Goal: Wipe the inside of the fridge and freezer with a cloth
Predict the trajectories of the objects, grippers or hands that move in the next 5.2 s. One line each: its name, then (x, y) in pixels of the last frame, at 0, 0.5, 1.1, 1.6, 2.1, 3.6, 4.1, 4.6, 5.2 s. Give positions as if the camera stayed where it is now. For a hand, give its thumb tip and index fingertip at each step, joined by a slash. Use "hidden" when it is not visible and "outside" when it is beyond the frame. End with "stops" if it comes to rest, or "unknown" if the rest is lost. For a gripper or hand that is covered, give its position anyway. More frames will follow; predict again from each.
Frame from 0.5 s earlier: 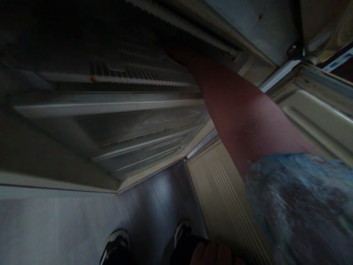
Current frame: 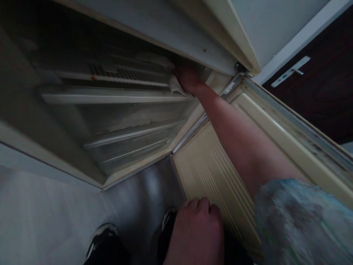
white cleaning cloth: (168, 74) (191, 97) (227, 168) (231, 172) (236, 169) (173, 124) (123, 124) (128, 209) (124, 114)
translucent white freezer drawer: (127, 112) (127, 112) (127, 112) (131, 111) (131, 129) (148, 160) (150, 163) (147, 152) (135, 160)
left hand: (209, 220)/(214, 223) (195, 174)/(195, 179) (123, 122)/(136, 111) (143, 119)/(150, 111) (161, 158)/(164, 159) (197, 184)/(210, 205) (199, 182)/(210, 212) (196, 183)/(201, 204) (193, 185)/(204, 208)
right hand: (172, 73)/(172, 79) (205, 93)/(199, 103) (240, 156)/(240, 155) (250, 159)/(249, 158) (253, 156)/(250, 157) (166, 107)/(165, 108) (93, 113)/(93, 114) (141, 198)/(135, 203) (127, 118)/(128, 120)

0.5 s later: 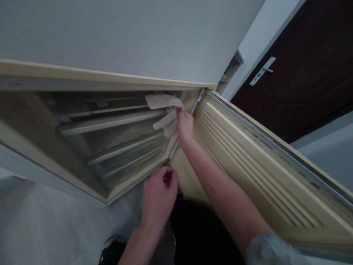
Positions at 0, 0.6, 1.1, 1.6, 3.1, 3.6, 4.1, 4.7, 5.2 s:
white cleaning cloth: (167, 112) (205, 163) (210, 165) (213, 163) (161, 134) (117, 141) (126, 205) (117, 132) (145, 155)
translucent white freezer drawer: (119, 132) (119, 132) (122, 129) (123, 143) (141, 167) (143, 169) (140, 160) (130, 169) (138, 167)
left hand: (176, 171)/(177, 174) (114, 140)/(124, 130) (128, 135)/(133, 129) (145, 161)/(147, 162) (175, 176)/(189, 193) (176, 174)/(187, 196) (174, 176)/(182, 193) (173, 178)/(185, 196) (174, 175)/(185, 196)
right hand: (177, 107)/(173, 115) (216, 151)/(215, 150) (224, 152)/(223, 152) (225, 150)/(224, 151) (153, 121)/(153, 121) (92, 136)/(92, 136) (136, 197)/(131, 200) (120, 135)/(120, 137) (150, 148)/(141, 155)

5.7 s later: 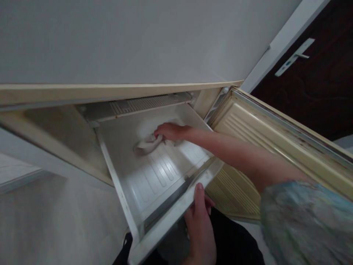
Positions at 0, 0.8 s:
white cleaning cloth: (163, 147) (161, 135)

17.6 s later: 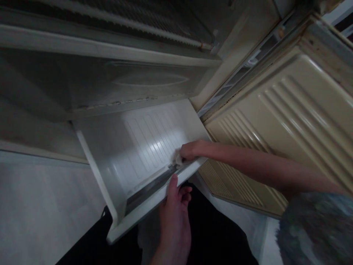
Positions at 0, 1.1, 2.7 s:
white cleaning cloth: (177, 158) hidden (247, 152)
translucent white freezer drawer: (145, 158) (143, 157) (127, 119)
left hand: (175, 176)/(176, 175) (175, 176)/(178, 175) (143, 131)/(142, 128)

